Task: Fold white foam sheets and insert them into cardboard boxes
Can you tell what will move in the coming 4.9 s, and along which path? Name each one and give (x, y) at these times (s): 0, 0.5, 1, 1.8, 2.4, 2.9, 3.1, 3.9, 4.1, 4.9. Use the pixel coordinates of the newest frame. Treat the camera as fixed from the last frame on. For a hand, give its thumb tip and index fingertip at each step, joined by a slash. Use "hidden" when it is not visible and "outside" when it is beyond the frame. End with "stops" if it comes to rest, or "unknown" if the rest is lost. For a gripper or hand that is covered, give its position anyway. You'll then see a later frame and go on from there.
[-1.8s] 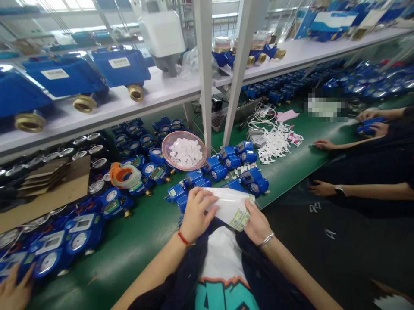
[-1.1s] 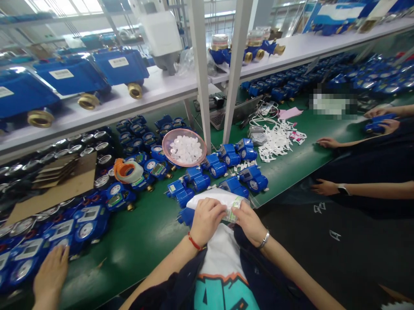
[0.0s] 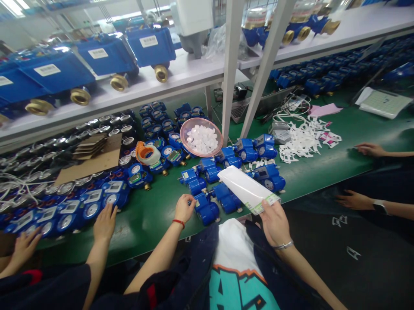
white label backing sheet: (248, 189) (241, 190) (239, 191) (265, 194) (261, 193) (258, 192) (256, 193) (266, 179) (255, 181) (253, 205)
left hand: (194, 200)/(195, 203) (200, 198)/(199, 198) (245, 207)/(245, 204) (208, 159)/(205, 162) (208, 159)/(204, 162) (206, 160)/(203, 157) (204, 162)/(201, 159) (226, 175)/(215, 153) (282, 193)/(288, 185) (283, 212)/(288, 211)
right hand: (262, 198)/(263, 187) (261, 197)/(258, 188) (257, 201)/(253, 193) (281, 204)/(280, 197) (277, 202)/(275, 195) (273, 201)/(273, 195) (274, 201)/(271, 196) (303, 188)/(299, 176) (277, 203)/(273, 186) (274, 221)/(271, 201)

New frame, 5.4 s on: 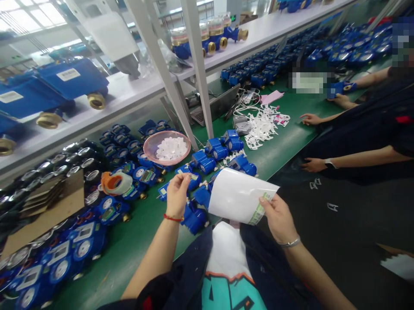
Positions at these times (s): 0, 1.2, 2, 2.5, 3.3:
white label backing sheet: (241, 196) (248, 192) (228, 190) (227, 191) (224, 193)
left hand: (190, 178)/(191, 178) (196, 195)/(197, 197) (208, 188)/(203, 175) (207, 189)/(202, 175) (204, 185)/(199, 172)
right hand: (260, 197)/(258, 187) (270, 194)/(263, 185) (259, 192)/(250, 183) (266, 194)/(256, 184) (260, 204)/(254, 188)

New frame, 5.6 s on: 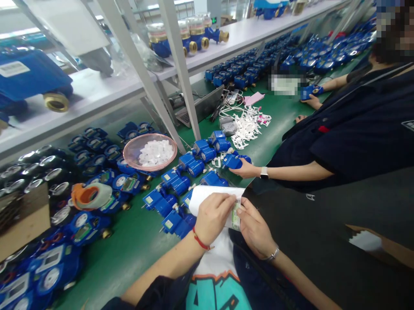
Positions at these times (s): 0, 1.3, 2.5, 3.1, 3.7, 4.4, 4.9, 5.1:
white label backing sheet: (215, 200) hidden (256, 175) (252, 173) (254, 169) (245, 161) (252, 173) (253, 178)
left hand: (233, 206)/(237, 199) (187, 156)/(184, 158) (184, 156)/(183, 158) (185, 156)/(183, 158) (186, 151)/(189, 147) (259, 173)/(259, 170) (269, 184)/(269, 182) (271, 186)/(271, 182)

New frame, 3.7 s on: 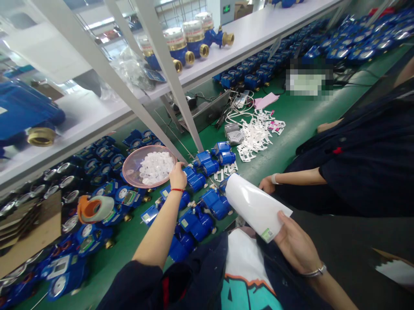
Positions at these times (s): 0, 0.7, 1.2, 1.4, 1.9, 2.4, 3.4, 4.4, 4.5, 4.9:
white label backing sheet: (256, 207) (245, 199) (252, 215) (254, 220) (260, 220) (276, 212) (274, 206) (271, 206) (270, 205) (261, 195)
left hand: (183, 171)/(187, 166) (261, 217)/(262, 211) (273, 231)/(274, 227) (276, 234)/(276, 228) (277, 236)/(278, 235) (209, 198)/(208, 202) (207, 197)/(207, 200) (207, 197)/(205, 195) (206, 194)/(202, 188) (282, 222)/(283, 211)
right hand: (277, 210)/(269, 203) (272, 215)/(262, 201) (282, 223)/(270, 211) (281, 225)/(270, 213) (284, 222)/(279, 216) (296, 217)/(291, 210) (294, 211)/(289, 205) (290, 210)/(286, 203) (290, 209)/(286, 202) (283, 195)/(274, 193)

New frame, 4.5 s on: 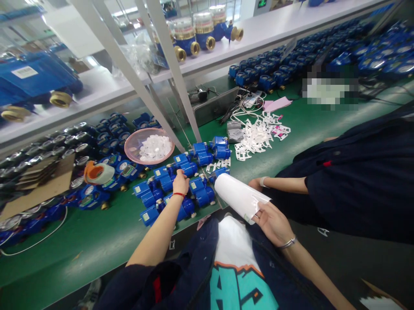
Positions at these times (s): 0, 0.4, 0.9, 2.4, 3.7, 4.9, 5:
white label backing sheet: (241, 197) (232, 185) (232, 198) (238, 182) (238, 175) (265, 205) (266, 208)
left hand: (191, 179)/(188, 173) (241, 210)/(245, 201) (242, 206)/(244, 201) (199, 144)/(196, 147) (243, 192)/(249, 185) (220, 170)/(218, 172) (221, 172)/(219, 174)
right hand: (256, 203)/(256, 197) (254, 190)/(246, 187) (251, 200)/(248, 200) (254, 188)/(251, 186) (259, 183)/(255, 181) (277, 215)/(277, 210) (279, 216)/(279, 211)

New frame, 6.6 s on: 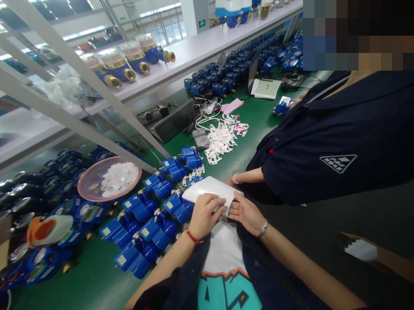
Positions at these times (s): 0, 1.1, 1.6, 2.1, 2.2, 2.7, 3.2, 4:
white label backing sheet: (212, 193) (221, 191) (216, 186) (215, 185) (215, 185) (215, 185) (214, 181) (129, 197)
left hand: (224, 207)/(226, 202) (185, 147)/(183, 150) (186, 148)/(184, 151) (186, 149)/(184, 151) (186, 149)/(184, 151) (185, 149)/(182, 144) (184, 167)/(194, 165) (101, 223)/(86, 211)
right hand: (233, 193)/(227, 197) (236, 192)/(239, 197) (229, 186)/(233, 192) (227, 184)/(231, 190) (227, 184)/(231, 190) (228, 184)/(232, 190) (228, 175)/(226, 173) (183, 188)/(188, 191)

